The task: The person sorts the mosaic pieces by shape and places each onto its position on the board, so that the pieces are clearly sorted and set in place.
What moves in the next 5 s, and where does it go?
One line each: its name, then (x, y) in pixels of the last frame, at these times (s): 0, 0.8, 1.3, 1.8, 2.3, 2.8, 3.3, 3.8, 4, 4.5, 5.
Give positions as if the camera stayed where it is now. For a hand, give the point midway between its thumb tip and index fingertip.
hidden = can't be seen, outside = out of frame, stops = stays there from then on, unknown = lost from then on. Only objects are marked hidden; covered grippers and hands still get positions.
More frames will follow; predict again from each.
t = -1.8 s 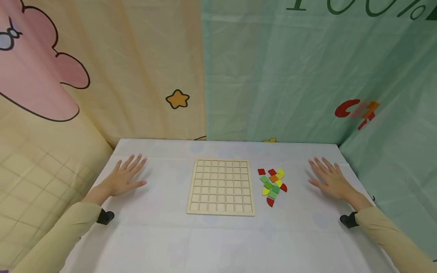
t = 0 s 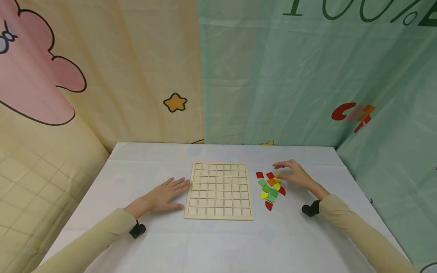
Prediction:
red square tile: (259, 175) (259, 175) (259, 175) (259, 174) (259, 174) (259, 174) (257, 172) (253, 169) (250, 168) (241, 165) (231, 164)
right hand: (274, 171) (262, 175) (260, 176) (260, 175) (259, 175) (259, 176) (258, 174) (253, 172) (250, 170) (241, 168) (231, 166)

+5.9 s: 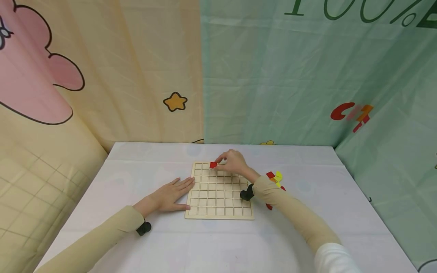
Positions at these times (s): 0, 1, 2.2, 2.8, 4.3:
red square tile: (213, 165) (204, 169) (197, 172) stops
right hand: (213, 167) (204, 170) (197, 173) (197, 173) (210, 164)

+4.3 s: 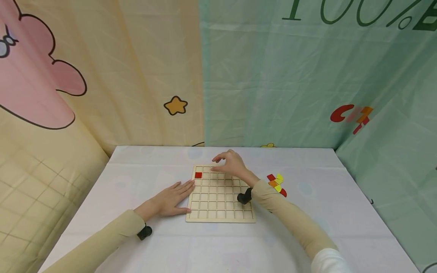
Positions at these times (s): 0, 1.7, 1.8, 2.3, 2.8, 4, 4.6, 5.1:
right hand: (211, 166) (256, 168) (258, 169) (267, 172) (274, 176) (276, 177) (272, 177) (270, 176)

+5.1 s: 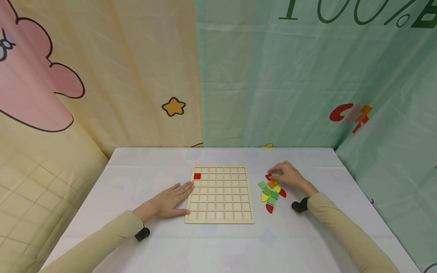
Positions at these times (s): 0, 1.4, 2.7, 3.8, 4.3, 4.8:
red square tile: (269, 177) (267, 175) (264, 174) (249, 175) (239, 176) (228, 177)
right hand: (269, 177) (268, 177) (265, 176) (249, 176) (238, 178) (227, 178)

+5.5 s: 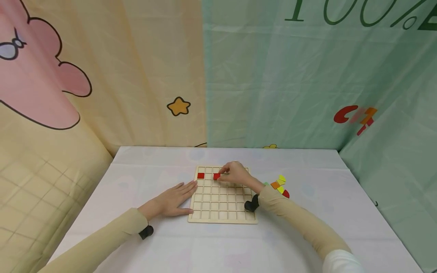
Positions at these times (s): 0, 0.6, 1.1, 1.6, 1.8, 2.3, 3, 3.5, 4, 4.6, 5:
red square tile: (217, 177) (208, 176) stops
right hand: (216, 178) (208, 177) (208, 176) (207, 177) (207, 177) (207, 177) (207, 177) (207, 176) (208, 176) (217, 171) (227, 171)

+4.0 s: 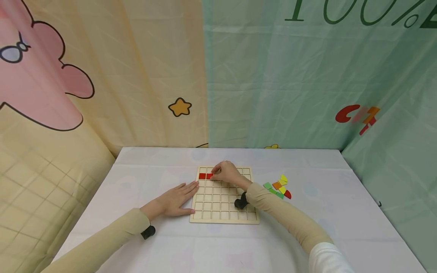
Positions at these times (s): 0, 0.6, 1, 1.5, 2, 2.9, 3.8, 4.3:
right hand: (209, 177) (218, 171) (228, 171) (240, 173) (253, 177) (269, 185) stops

